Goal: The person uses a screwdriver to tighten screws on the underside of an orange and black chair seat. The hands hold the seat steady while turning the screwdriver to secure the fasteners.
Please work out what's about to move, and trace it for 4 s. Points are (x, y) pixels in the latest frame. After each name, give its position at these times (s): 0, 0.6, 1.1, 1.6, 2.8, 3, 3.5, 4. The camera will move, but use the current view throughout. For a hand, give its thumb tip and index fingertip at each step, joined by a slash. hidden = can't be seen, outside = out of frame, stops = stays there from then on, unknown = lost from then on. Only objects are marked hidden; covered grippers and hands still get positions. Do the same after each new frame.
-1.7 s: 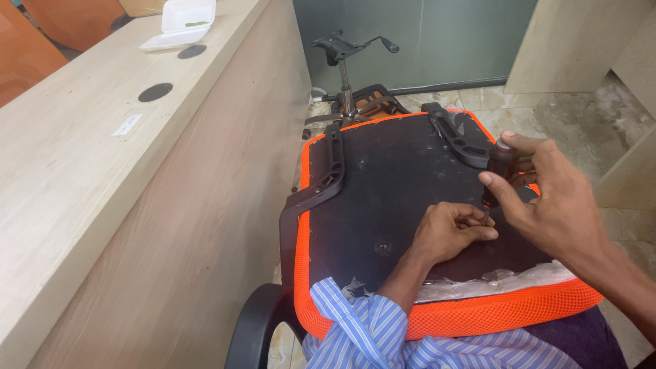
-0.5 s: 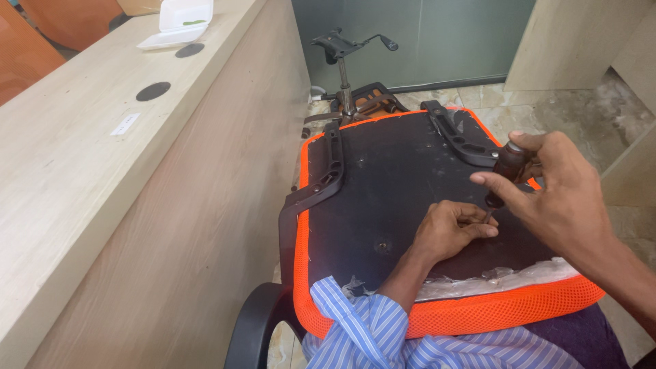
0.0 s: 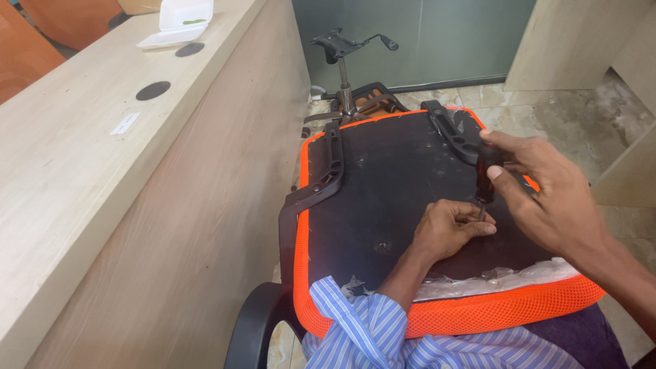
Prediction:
screwdriver with dark red handle: (486, 179) (498, 169) (498, 166) (510, 174) (496, 167) (501, 178) (503, 166) (503, 171)
left hand: (493, 230)/(489, 221) (499, 230)/(503, 223) (496, 232)/(494, 224) (498, 231)/(496, 222) (497, 231)/(498, 220) (496, 235)/(492, 224) (499, 231)/(496, 220) (498, 236)/(488, 223)
right hand: (494, 175)/(489, 138) (489, 176)/(508, 146) (495, 175)/(503, 141) (485, 183)/(526, 141) (491, 178)/(503, 140) (476, 187)/(513, 144) (493, 175)/(510, 146) (487, 181)/(518, 142)

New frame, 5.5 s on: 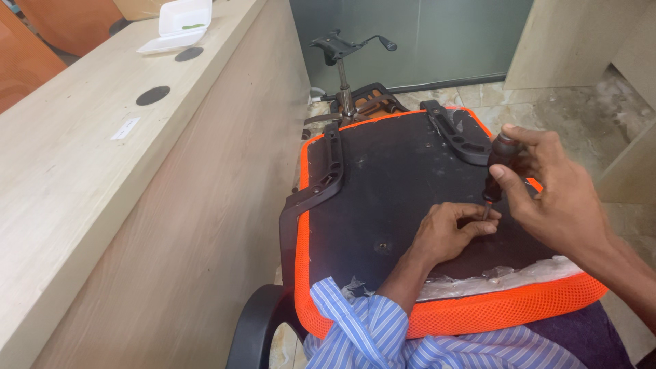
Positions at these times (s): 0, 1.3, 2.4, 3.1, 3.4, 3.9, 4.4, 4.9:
left hand: (497, 228)/(497, 215) (495, 234)/(488, 222) (493, 229)/(498, 220) (493, 230)/(498, 220) (494, 237)/(488, 227) (492, 230)/(491, 221) (493, 232)/(495, 218) (491, 234)/(487, 223)
right hand: (496, 174)/(515, 130) (498, 174)/(518, 138) (492, 178)/(501, 134) (492, 178)/(504, 131) (477, 192)/(512, 136) (496, 176)/(516, 136) (494, 176)/(509, 134) (474, 189)/(510, 140)

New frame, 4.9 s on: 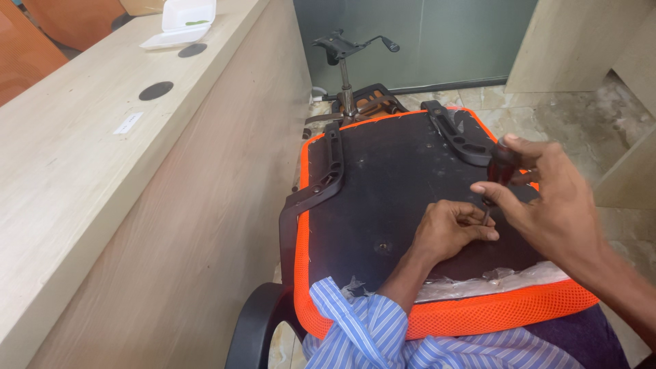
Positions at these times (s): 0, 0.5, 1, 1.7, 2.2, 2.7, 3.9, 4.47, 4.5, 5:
screwdriver with dark red handle: (497, 176) (497, 171) (507, 173) (512, 177) (501, 171) (497, 171) (503, 172) (499, 174) stops
right hand: (479, 189)/(515, 141) (494, 180)/(501, 140) (494, 180)/(529, 142) (487, 186)/(534, 143) (486, 179)/(512, 139) (497, 178)/(510, 145) (492, 175)/(513, 135) (486, 185)/(512, 143) (484, 188)/(512, 145) (493, 183)/(519, 152)

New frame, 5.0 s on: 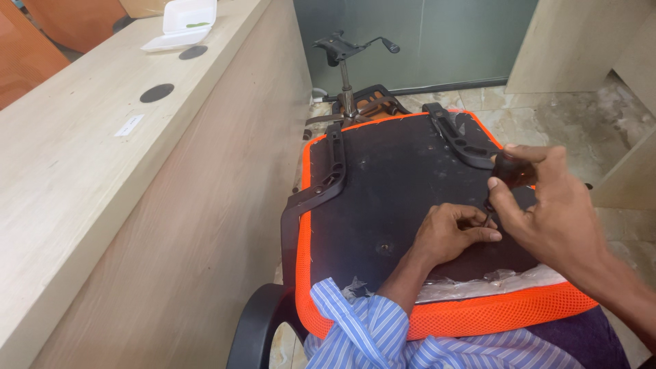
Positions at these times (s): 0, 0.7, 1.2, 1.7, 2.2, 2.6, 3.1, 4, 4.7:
right hand: (493, 184)/(519, 152) (489, 188)/(525, 148) (491, 183)/(521, 149) (503, 180)/(531, 148) (508, 179)/(531, 146) (506, 180)/(525, 145) (497, 183)/(527, 150) (488, 187)/(513, 150) (483, 191)/(516, 153)

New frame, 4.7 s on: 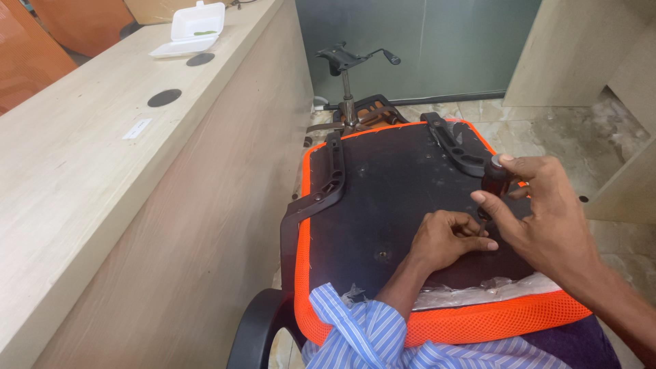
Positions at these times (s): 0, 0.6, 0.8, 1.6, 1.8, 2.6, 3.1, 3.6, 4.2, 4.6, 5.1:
screwdriver with dark red handle: (493, 187) (491, 186) (501, 188) (508, 184) (501, 184) (504, 187) (503, 185) (507, 187) (491, 185) (499, 183) (493, 184)
left hand: (495, 248)/(479, 240) (493, 247)/(483, 237) (493, 248)/(485, 237) (493, 248)/(489, 238) (499, 241)/(508, 233) (497, 243)/(502, 232) (492, 245)/(493, 235) (493, 244)/(494, 235) (489, 243)/(490, 236) (488, 245)/(488, 237) (491, 242)/(493, 234)
right hand: (480, 199)/(511, 162) (497, 193)/(504, 158) (482, 200)/(519, 160) (495, 190)/(536, 159) (498, 190)/(513, 152) (491, 200)/(512, 148) (494, 191)/(522, 150) (485, 198)/(533, 155) (489, 194)/(498, 155) (488, 191)/(515, 158) (473, 188)/(501, 156)

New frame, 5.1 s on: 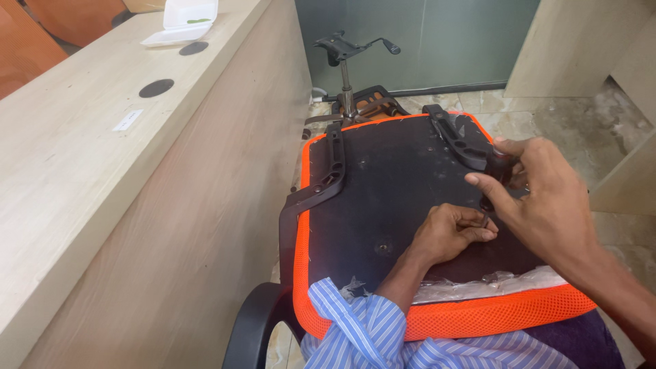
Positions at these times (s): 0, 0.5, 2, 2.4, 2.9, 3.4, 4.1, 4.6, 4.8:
screwdriver with dark red handle: (496, 176) (494, 181) (510, 178) (499, 174) (504, 176) (507, 177) (499, 173) (504, 175) (498, 174)
right hand: (476, 180)/(505, 147) (473, 193)/(506, 156) (488, 189)/(538, 148) (500, 180)/(514, 144) (496, 177)/(524, 141) (490, 186)/(524, 147) (492, 179)/(516, 141) (500, 177)/(527, 142) (505, 178)/(516, 140)

